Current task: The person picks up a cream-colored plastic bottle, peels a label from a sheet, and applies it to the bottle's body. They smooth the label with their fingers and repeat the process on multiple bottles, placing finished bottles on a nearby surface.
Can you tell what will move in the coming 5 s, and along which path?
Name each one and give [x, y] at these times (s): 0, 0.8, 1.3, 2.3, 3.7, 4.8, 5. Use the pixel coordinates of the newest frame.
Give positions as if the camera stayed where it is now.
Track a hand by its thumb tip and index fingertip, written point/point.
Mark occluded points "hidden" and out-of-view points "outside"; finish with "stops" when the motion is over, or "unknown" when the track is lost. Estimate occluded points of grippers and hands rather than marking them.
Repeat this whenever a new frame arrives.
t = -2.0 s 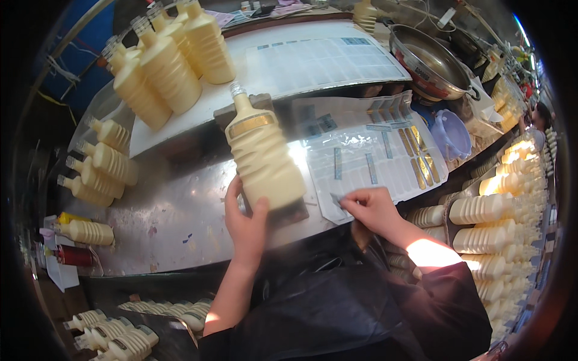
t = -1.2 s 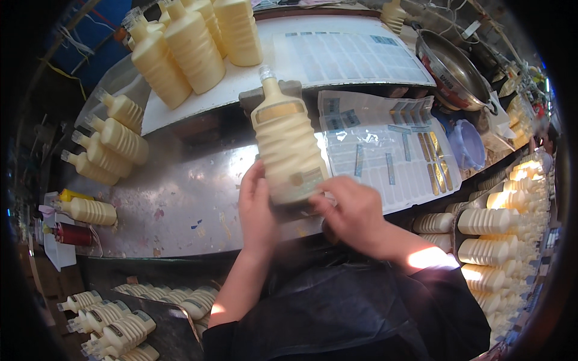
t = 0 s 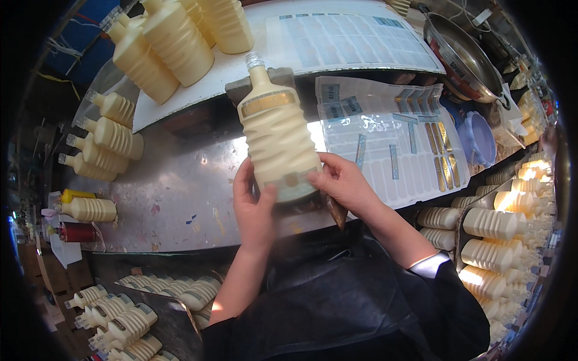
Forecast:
brown squeegee card: [337, 211] [340, 211] [340, 210] [350, 202] [342, 210] [335, 212] [337, 206]
left hand: [274, 184]/[249, 158] [269, 184]/[250, 157] [272, 185]/[250, 158] [296, 200]/[257, 163] [273, 201]/[247, 167] [264, 186]/[252, 165] [264, 185]/[252, 164]
right hand: [308, 176]/[304, 161] [312, 172]/[305, 161] [312, 172]/[306, 160] [330, 163]/[316, 159] [318, 168]/[306, 152] [307, 175]/[302, 155] [319, 167]/[311, 152]

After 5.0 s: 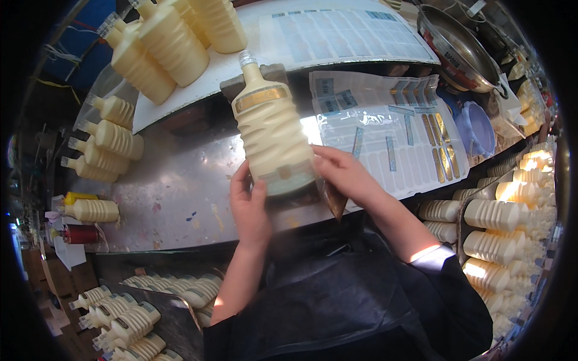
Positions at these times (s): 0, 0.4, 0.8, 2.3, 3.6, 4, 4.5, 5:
narrow blue label strip: [391, 153] [391, 153] [391, 153] [391, 153] [391, 153] [390, 156] [374, 180] [382, 187]
brown squeegee card: [334, 199] [273, 179] [331, 176] [327, 182] [339, 174] [387, 212] [393, 217] [400, 222]
left hand: [260, 180]/[249, 160] [265, 180]/[247, 160] [271, 182]/[250, 160] [290, 192]/[253, 164] [276, 186]/[242, 157] [281, 188]/[280, 161] [276, 187]/[269, 157] [290, 187]/[266, 155]
right hand: [314, 161]/[306, 146] [288, 185]/[283, 169] [334, 172]/[334, 156] [333, 168]/[333, 156] [345, 161]/[338, 151] [392, 182]/[391, 171] [396, 202]/[392, 180] [396, 196]/[394, 208]

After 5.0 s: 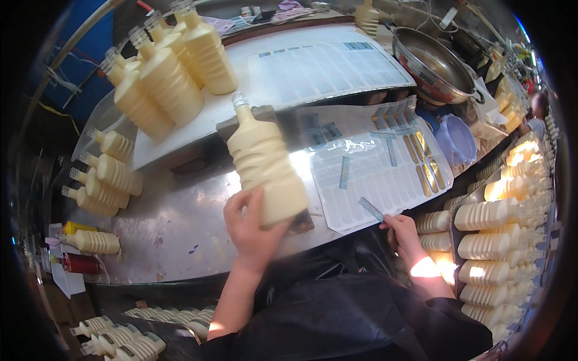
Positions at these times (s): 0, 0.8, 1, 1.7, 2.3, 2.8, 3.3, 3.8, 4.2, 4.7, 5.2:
narrow blue label strip: [371, 209] [255, 134] [253, 139] [258, 141] stops
brown squeegee card: [392, 239] [304, 154] [310, 158] [312, 158] [310, 163] [301, 172] [314, 167] [316, 161] [320, 176] [307, 172] [304, 173]
left hand: [285, 217]/[261, 189] [249, 169]/[227, 154] [229, 146]/[238, 143] [235, 146]/[237, 144] [233, 151]/[234, 145] [232, 152]/[233, 145] [229, 162]/[230, 150] [258, 172]/[235, 157] [268, 177]/[242, 156] [231, 154]/[234, 148] [235, 153]/[231, 146]
right hand: [386, 215]/[386, 227] [270, 126]/[273, 131] [280, 132]/[282, 137] [283, 134]/[287, 137] [283, 127]/[283, 131] [272, 137]/[276, 136] [286, 133]/[279, 133] [288, 126]/[284, 129] [293, 142]/[284, 149] [278, 136]/[280, 134] [275, 138]/[280, 135]

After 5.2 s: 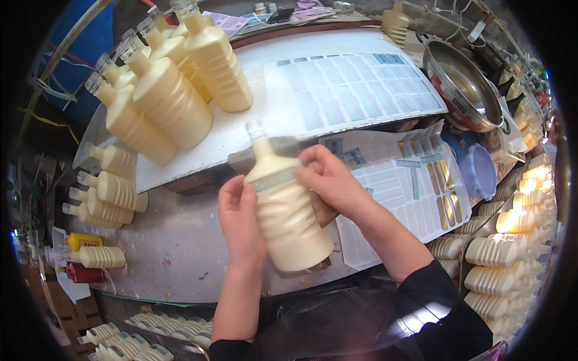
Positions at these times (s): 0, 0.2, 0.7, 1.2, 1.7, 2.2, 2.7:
brown squeegee card: [324, 210] [327, 207] [327, 242] [324, 246] [317, 210] [318, 210] [325, 213]
left hand: [249, 187]/[244, 176] [246, 189]/[239, 175] [278, 220]/[240, 186] [275, 219]/[249, 188] [236, 184]/[243, 177] [237, 183]/[244, 176] [235, 191]/[239, 176]
right hand: [294, 171]/[299, 164] [303, 167]/[300, 163] [313, 194]/[302, 178] [310, 200]/[302, 178] [287, 168]/[295, 164] [290, 166]/[295, 163] [306, 172]/[295, 167]

